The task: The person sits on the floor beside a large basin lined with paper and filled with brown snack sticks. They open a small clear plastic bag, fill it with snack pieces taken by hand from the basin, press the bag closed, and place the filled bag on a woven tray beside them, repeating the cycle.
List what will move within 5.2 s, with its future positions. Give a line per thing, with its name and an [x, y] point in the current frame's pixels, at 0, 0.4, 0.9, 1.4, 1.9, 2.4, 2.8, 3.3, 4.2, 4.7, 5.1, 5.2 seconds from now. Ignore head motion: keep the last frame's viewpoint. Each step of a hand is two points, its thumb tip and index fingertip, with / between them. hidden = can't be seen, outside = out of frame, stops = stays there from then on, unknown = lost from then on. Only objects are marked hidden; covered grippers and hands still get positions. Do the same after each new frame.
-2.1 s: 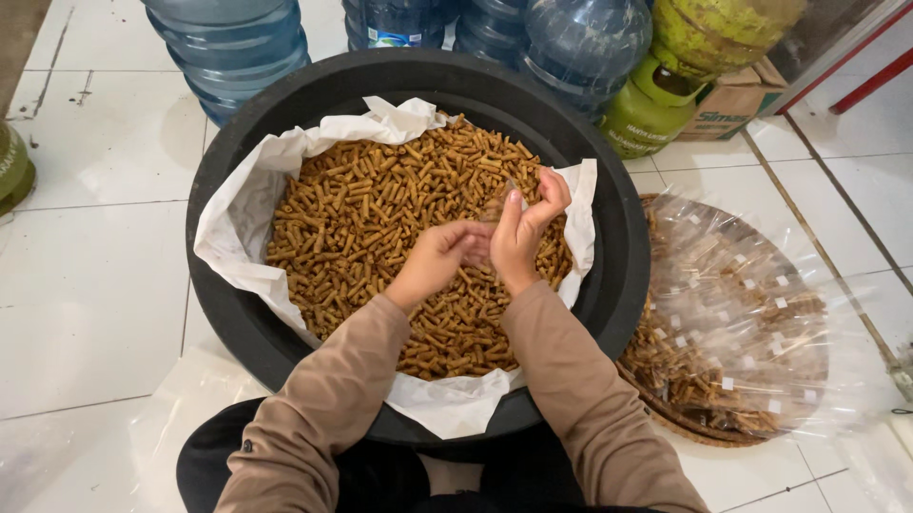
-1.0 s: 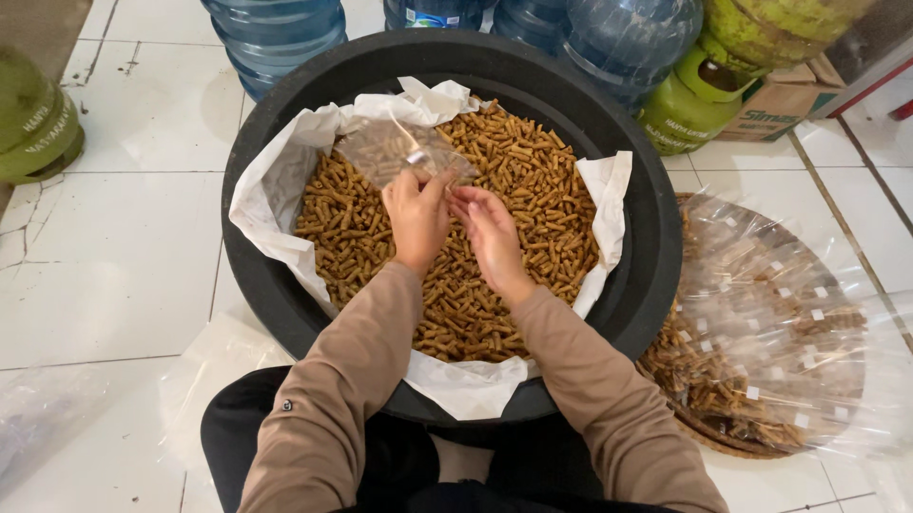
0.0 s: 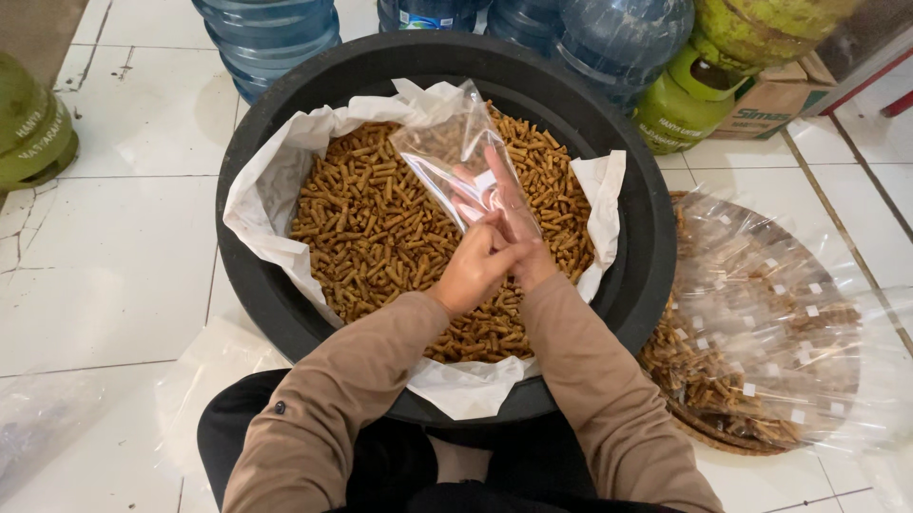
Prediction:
small clear plastic bag: [464, 164] [448, 230] [407, 194] [424, 173] [425, 175] [440, 171] [445, 167] [425, 160] [426, 165] [433, 169] [427, 163] [426, 164]
handful of brown snack sticks: hidden hidden hidden hidden [506, 280] [480, 102] [457, 126] hidden hidden hidden hidden hidden
handful of brown snack sticks: hidden hidden hidden hidden hidden hidden hidden hidden [487, 300] [467, 105] hidden hidden
left hand: [522, 259]/[534, 247] [443, 177]/[405, 159] [343, 155]/[358, 159] [351, 169]/[383, 175] [353, 177]/[386, 180] [377, 187]/[413, 177] [374, 187]/[411, 176] [352, 177]/[393, 165] [352, 184]/[391, 174] [358, 188]/[393, 178] stops
right hand: [504, 182]/[488, 148] [439, 225]/[435, 176] [469, 300]/[472, 269] [493, 370]/[465, 325] [502, 292]/[491, 280] [460, 119]/[463, 99] [503, 100]/[453, 126] [432, 300]/[435, 264] [485, 308]/[468, 298] [453, 107]/[458, 91] [454, 96]/[439, 91] [466, 89]/[445, 88]

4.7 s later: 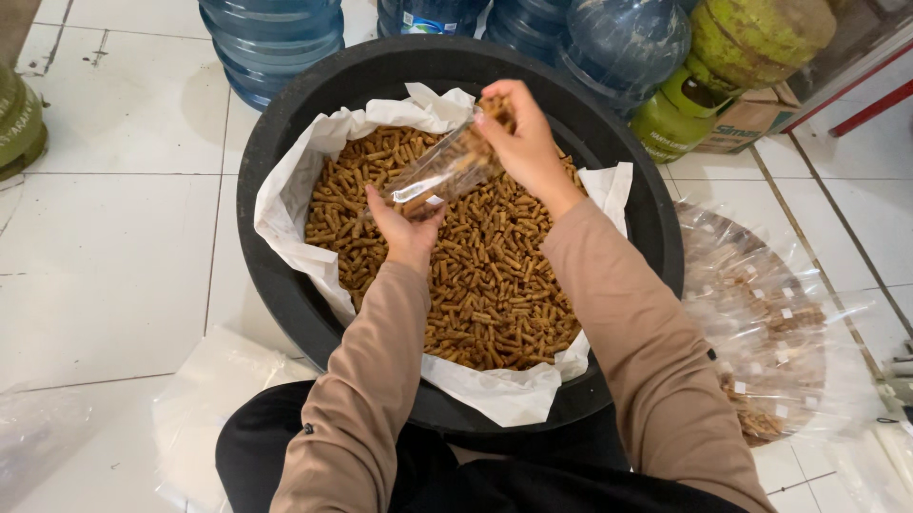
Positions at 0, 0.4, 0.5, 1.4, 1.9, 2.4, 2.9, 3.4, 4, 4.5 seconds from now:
small clear plastic bag: [442, 174] [444, 169] [443, 170] [424, 159] [430, 164] [440, 171] [485, 184] [616, 234] [706, 398] [733, 395]
handful of brown snack sticks: hidden hidden hidden [475, 351] [534, 101] hidden hidden hidden hidden hidden
left hand: [367, 191]/[400, 181] [369, 191]/[398, 180] [369, 191]/[399, 179] [348, 189]/[387, 163] [359, 191]/[393, 171] [362, 182]/[400, 160] [450, 176]/[465, 176] [527, 270]/[532, 269] [475, 277]/[471, 264] [477, 258]/[471, 241]
right hand: [480, 116]/[486, 100] [488, 106]/[466, 99] [500, 99]/[473, 97] [486, 366]/[471, 351] [514, 128]/[515, 118] [500, 158]/[491, 151] [513, 232]/[500, 183] [644, 296]/[644, 228] [751, 421]/[723, 409] [738, 389]/[723, 376]

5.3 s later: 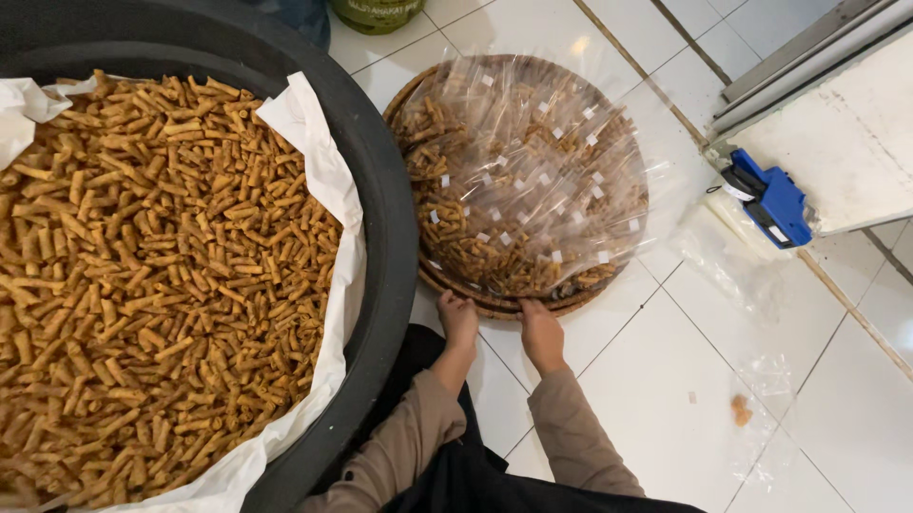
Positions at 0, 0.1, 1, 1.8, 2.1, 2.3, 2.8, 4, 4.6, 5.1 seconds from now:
woven tray of filled snack bags: [516, 182] [516, 182] [521, 203] [535, 228] [540, 226] [543, 229] [557, 235] [590, 362] [616, 386] [554, 242]
empty round woven tray: hidden hidden hidden [525, 228] [525, 228] [525, 228] [529, 231] [569, 337] [586, 369] [586, 369]
left hand: [471, 300]/[462, 286] [469, 300]/[456, 285] [419, 264]/[425, 265] [430, 304]/[458, 302] [444, 305]/[480, 311] [446, 308]/[470, 307] [497, 371]/[484, 348] [490, 259]/[483, 264] [516, 302]/[496, 284] [443, 202]/[425, 184]
right hand: [520, 315]/[521, 303] [520, 312]/[522, 302] [521, 337]/[521, 327] [588, 346]/[580, 336] [530, 345]/[522, 329] [534, 349]/[528, 330] [574, 350]/[570, 331] [634, 486]/[634, 455] [672, 487]/[692, 462] [644, 359]/[649, 345]

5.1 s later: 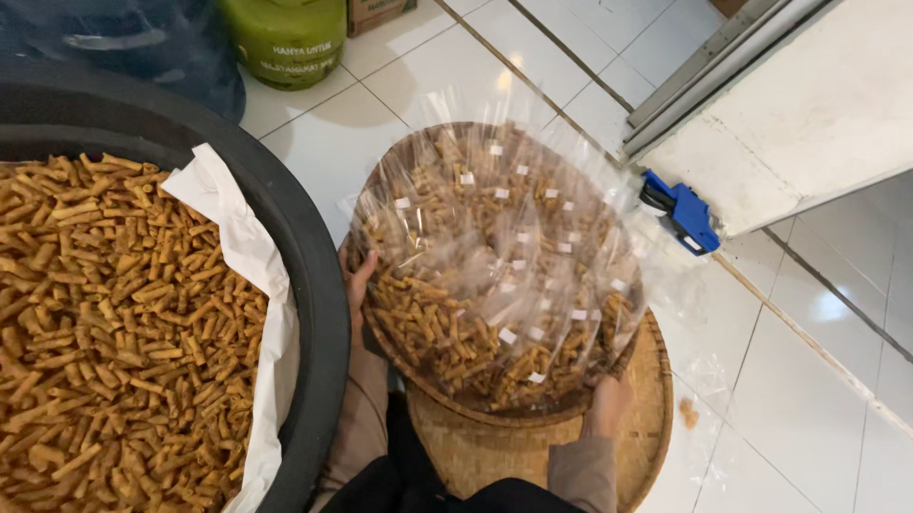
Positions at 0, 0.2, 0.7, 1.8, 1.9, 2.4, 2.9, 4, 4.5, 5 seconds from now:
woven tray of filled snack bags: [495, 274] [468, 253] [469, 218] [504, 105] [508, 98] [513, 56] [511, 63] [520, 50] [557, 17] [560, 6]
left hand: [378, 249]/[360, 232] [358, 233]/[340, 217] [374, 272]/[355, 267] [469, 308]/[456, 280] [468, 310]/[455, 281] [471, 308]/[458, 279] [472, 316]/[456, 287] [461, 315]/[451, 293] [454, 320]/[442, 301] [471, 309]/[452, 283]
right hand: [595, 377]/[598, 362] [575, 338]/[574, 330] [571, 284]/[579, 279] [487, 207]/[490, 202] [497, 198]/[501, 193] [486, 155]/[485, 141] [479, 164]/[467, 143] [481, 177]/[465, 160] [519, 102]/[503, 69] [496, 270]/[499, 244]

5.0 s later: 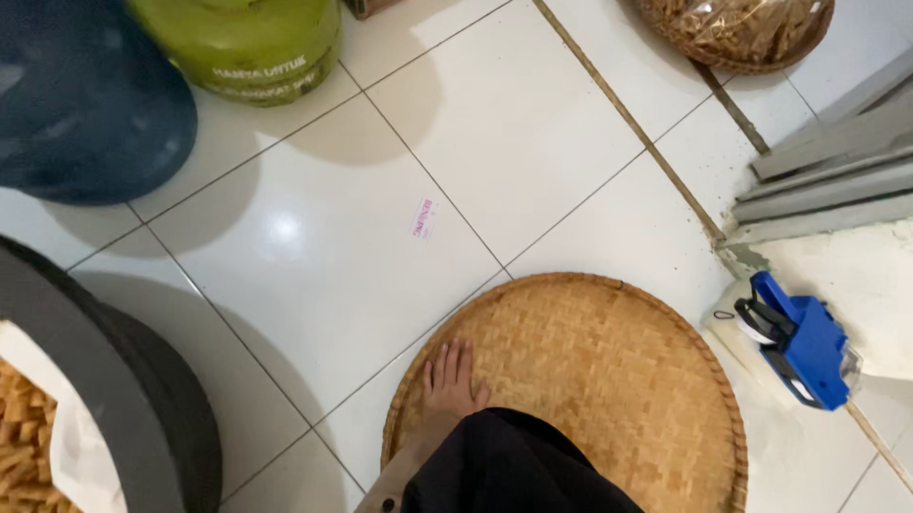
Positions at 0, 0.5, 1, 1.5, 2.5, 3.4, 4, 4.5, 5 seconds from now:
left hand: [482, 380]/[466, 343] [497, 350]/[482, 322] outside outside outside outside outside unknown
right hand: [523, 339]/[533, 307] [496, 450]/[506, 415] [385, 405]/[397, 365] [362, 392]/[384, 352] outside outside outside outside outside

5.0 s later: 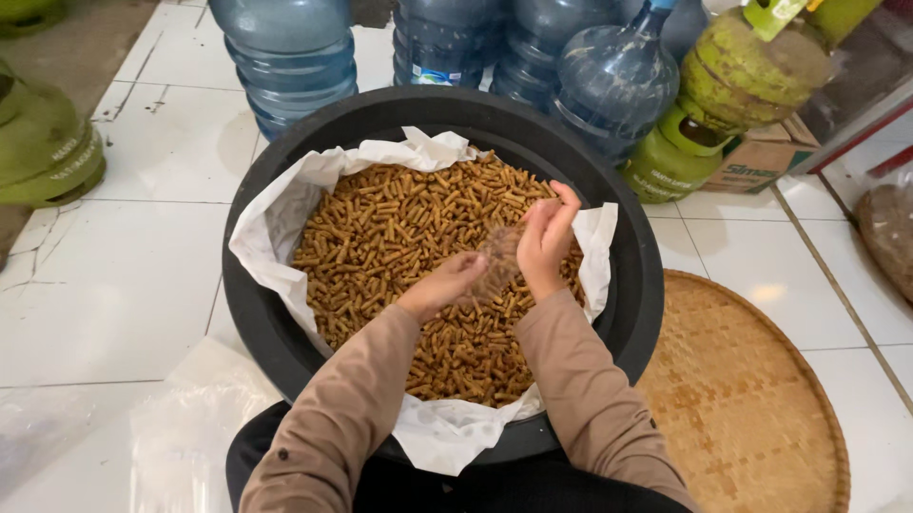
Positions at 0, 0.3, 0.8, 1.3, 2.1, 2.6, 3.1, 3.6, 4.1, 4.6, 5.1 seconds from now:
small clear plastic bag: [499, 259] [504, 270] [411, 227] [392, 214] [449, 261] [410, 218] [415, 226] [420, 227] [425, 229] [426, 226] [427, 220]
handful of brown snack sticks: hidden hidden hidden hidden hidden hidden hidden [499, 360] [471, 191] [450, 187] hidden
left hand: [480, 259]/[485, 248] [485, 273]/[488, 256] [416, 216]/[409, 225] [443, 230]/[419, 207] [436, 215]/[415, 189] [339, 219]/[385, 212] [346, 227]/[375, 225] [354, 230]/[381, 229] [368, 233]/[402, 229] [369, 238]/[403, 228] [358, 234]/[391, 225]
right hand: [544, 200]/[556, 180] [516, 205]/[533, 184] [448, 254]/[438, 237] [462, 243]/[462, 209] [441, 254]/[435, 221] [449, 234]/[473, 216] [434, 350]/[431, 302] [512, 375]/[492, 364] [467, 220]/[455, 198] [433, 210]/[429, 155] [460, 298]/[476, 272]

